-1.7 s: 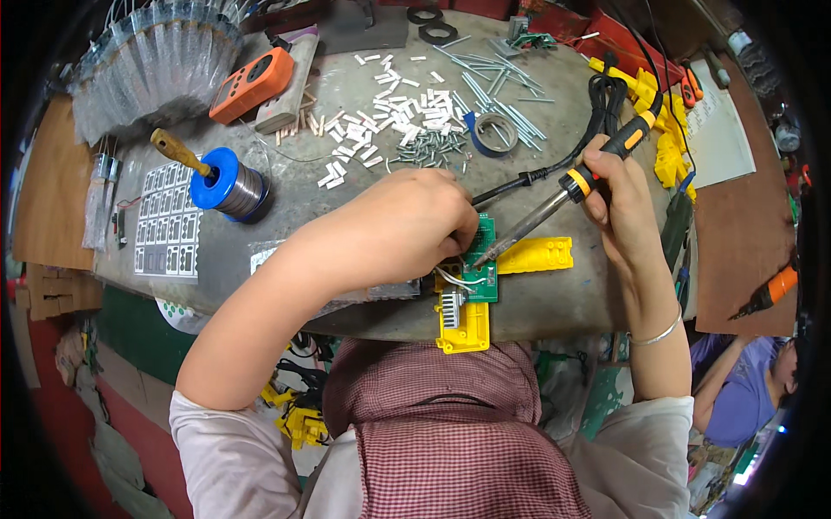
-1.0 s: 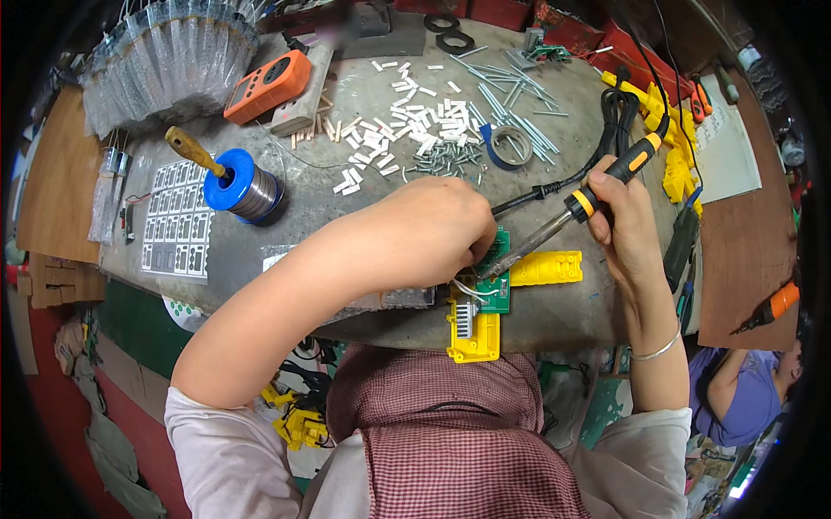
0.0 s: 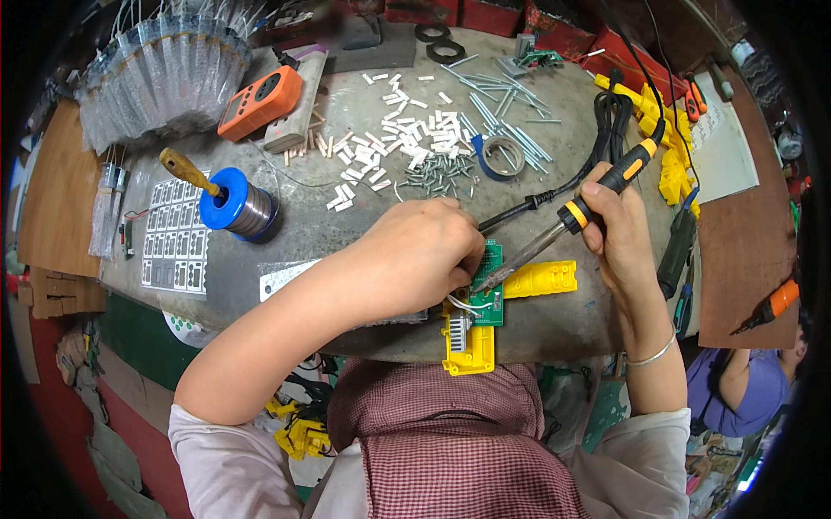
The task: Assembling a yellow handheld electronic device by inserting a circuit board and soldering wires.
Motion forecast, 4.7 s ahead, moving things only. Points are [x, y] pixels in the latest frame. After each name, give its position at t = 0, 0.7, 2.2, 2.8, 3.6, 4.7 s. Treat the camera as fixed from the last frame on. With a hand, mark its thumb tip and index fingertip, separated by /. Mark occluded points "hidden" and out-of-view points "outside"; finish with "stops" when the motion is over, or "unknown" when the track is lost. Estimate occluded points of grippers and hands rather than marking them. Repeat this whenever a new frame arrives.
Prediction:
black and yellow soldering iron: [579, 211] [607, 213] [587, 204] [597, 204] [583, 203] [591, 203]
green circuit board: [488, 284] [488, 284] [491, 299] stops
left hand: [457, 279]/[459, 268] [456, 280]/[459, 271] [478, 288]/[487, 280] stops
right hand: [584, 181]/[587, 196] [616, 180]/[614, 193] [590, 172]/[587, 185] [603, 172]/[600, 183] [583, 171]/[588, 186] [592, 169]/[594, 184]

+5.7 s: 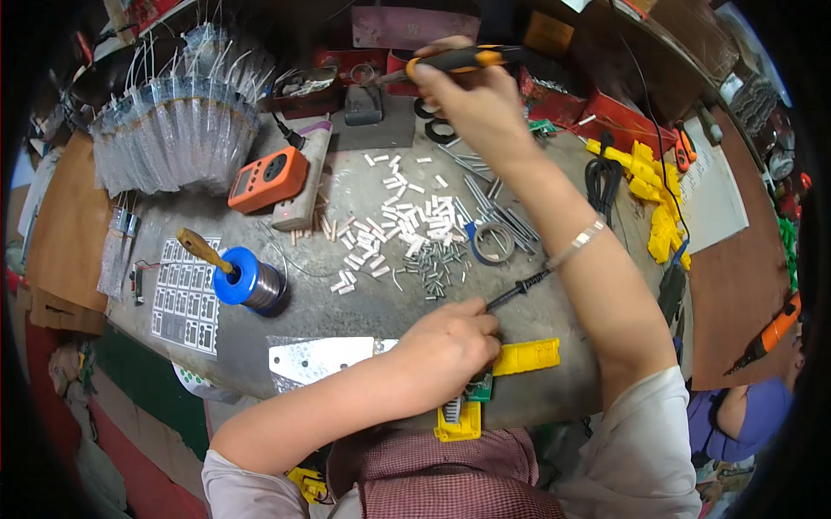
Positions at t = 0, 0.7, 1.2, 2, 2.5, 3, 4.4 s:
black and yellow soldering iron: [428, 66] [370, 81] [339, 92] stops
yellow handheld device with metal plate: [465, 402] [465, 402] [465, 402] [450, 361] [446, 360] [442, 365] [422, 369]
green circuit board: [480, 385] [483, 384] [481, 386] [478, 358] [472, 365] [462, 376] [445, 377]
bundled black power cord: [602, 184] [602, 184] [601, 206] [609, 264] [602, 276] [599, 277] [602, 290]
left hand: [471, 366]/[480, 360] [477, 366]/[483, 358] [474, 374]/[479, 364] [435, 422]/[450, 389] [442, 425]/[449, 395] [412, 380]/[419, 364] [410, 440]/[421, 403]
right hand: [417, 68]/[422, 63] [589, 264]/[567, 239] [564, 271]/[563, 258] [607, 368]/[596, 354] [489, 409]/[490, 346] [483, 421]/[479, 358] [466, 420]/[470, 357]

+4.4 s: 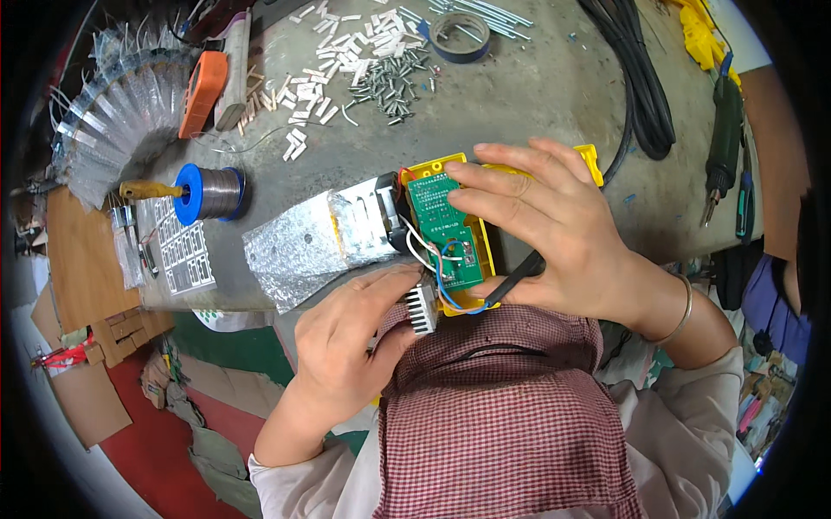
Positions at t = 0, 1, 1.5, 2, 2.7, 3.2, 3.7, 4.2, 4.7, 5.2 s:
yellow handheld device with metal plate: [431, 227] [442, 244] [447, 241] [452, 226] [439, 210] stops
green circuit board: [445, 231] [456, 241] [454, 240] [448, 134] stops
bundled black power cord: [639, 78] [614, 56] [613, 48] [639, 51] [634, 55] stops
left hand: [417, 327]/[408, 275] [411, 336]/[424, 282] [422, 334]/[423, 280] [427, 329]/[426, 272] outside unknown
right hand: [485, 288]/[462, 195] [502, 309]/[477, 224] [489, 302]/[481, 245] [491, 162]/[484, 146] [703, 123]/[705, 107] [698, 116]/[700, 98] [693, 126]/[695, 105] [686, 120]/[689, 102] [687, 123]/[690, 103] [690, 135]/[693, 116]

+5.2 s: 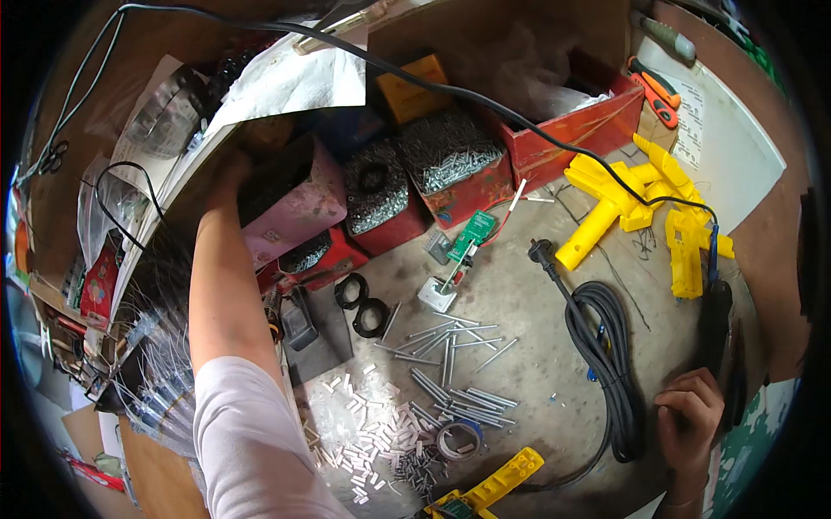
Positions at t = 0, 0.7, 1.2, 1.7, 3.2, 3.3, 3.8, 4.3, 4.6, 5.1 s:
yellow handheld device with metal plate: [465, 501] [465, 501] [465, 501] [465, 501] [465, 501] [465, 501] [465, 501] [465, 501] [465, 501] [510, 509]
dark green electric screwdriver: [713, 331] [713, 331] [713, 331] [722, 347] hidden hidden hidden hidden hidden hidden
left hand: [250, 140]/[249, 134] [247, 163]/[248, 157] [246, 166]/[248, 166] [246, 270]/[250, 254] outside outside outside outside outside outside
right hand: [661, 414]/[663, 401] [658, 413]/[660, 403] [661, 417]/[665, 410] [724, 351]/[737, 311] unknown

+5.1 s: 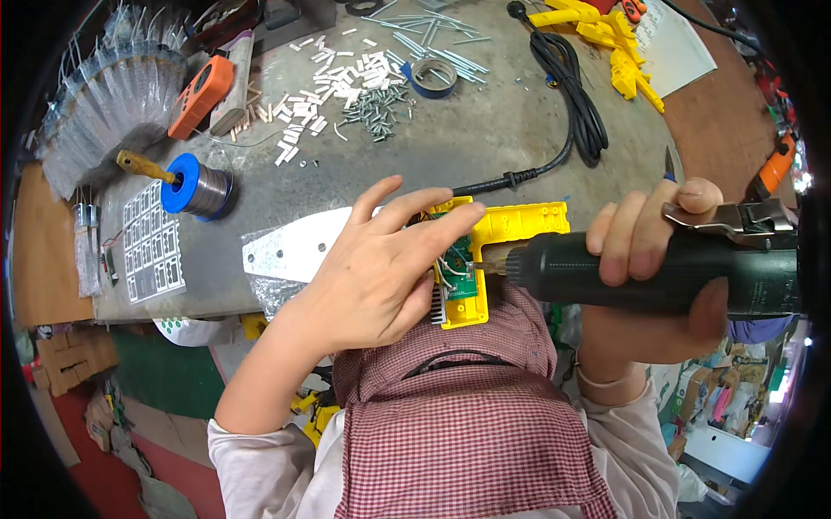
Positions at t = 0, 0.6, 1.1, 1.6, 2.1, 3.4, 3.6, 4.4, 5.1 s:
yellow handheld device with metal plate: [452, 247] [457, 247] [451, 247] [454, 240] [426, 226] [311, 231] [302, 246] [264, 236] [237, 247]
bundled black power cord: [571, 96] [571, 96] [571, 96] [571, 96] [571, 96] outside outside [269, 12] [296, 20]
dark green electric screwdriver: [636, 272] [629, 266] [610, 274] [604, 281] [701, 135] [636, 143] stops
sheet of grey panel stickers: [152, 244] [152, 244] [152, 244] [152, 244] [152, 244] [152, 244] [152, 244] [152, 244] [171, 242]
left hand: [409, 276]/[476, 204] [415, 260]/[478, 188] [432, 268]/[491, 191] [436, 275]/[490, 201] [382, 292]/[368, 202] [265, 271]/[265, 273] [264, 268]/[267, 276] [263, 262]/[243, 262] [155, 298]/[133, 299]
right hand: [727, 305]/[686, 175] [670, 288]/[603, 153] [609, 316]/[577, 172] [523, 336]/[534, 202] [713, 93]/[693, 81] unknown

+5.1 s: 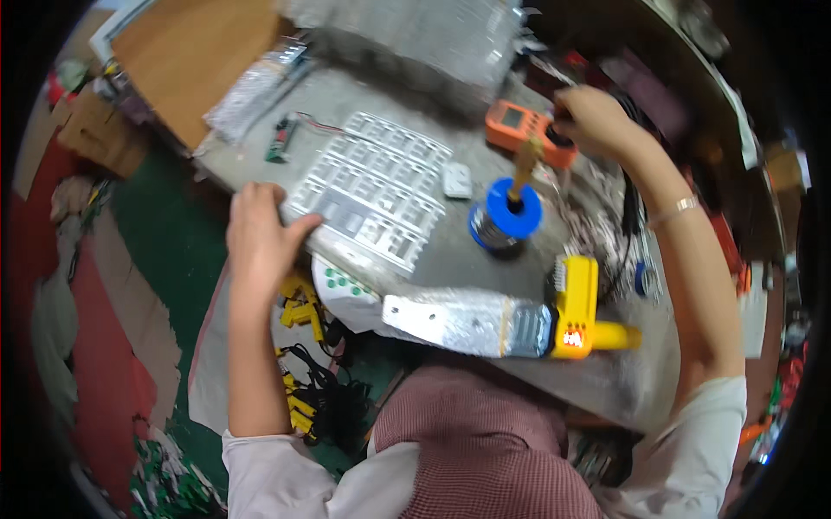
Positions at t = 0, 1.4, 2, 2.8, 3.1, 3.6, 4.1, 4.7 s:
sheet of grey panel stickers: [370, 192] [336, 131] [404, 107] [373, 161] stops
grey display panel sticker: hidden [403, 251] [491, 197] [541, 302] [581, 310] [570, 331] [566, 333] [563, 338]
left hand: [305, 220]/[276, 195] [398, 266]/[399, 244] [314, 180]/[315, 152] [539, 306]/[528, 297] [574, 325]/[568, 308] [522, 341]/[539, 332] [512, 351]/[544, 336] [513, 361]/[543, 338]
right hand: [558, 130]/[561, 116] [429, 270]/[424, 245] [521, 217]/[522, 217] [599, 300]/[583, 310] [598, 314]/[590, 317] [588, 329]/[580, 341] [583, 332]/[576, 345] [579, 338]/[574, 349]

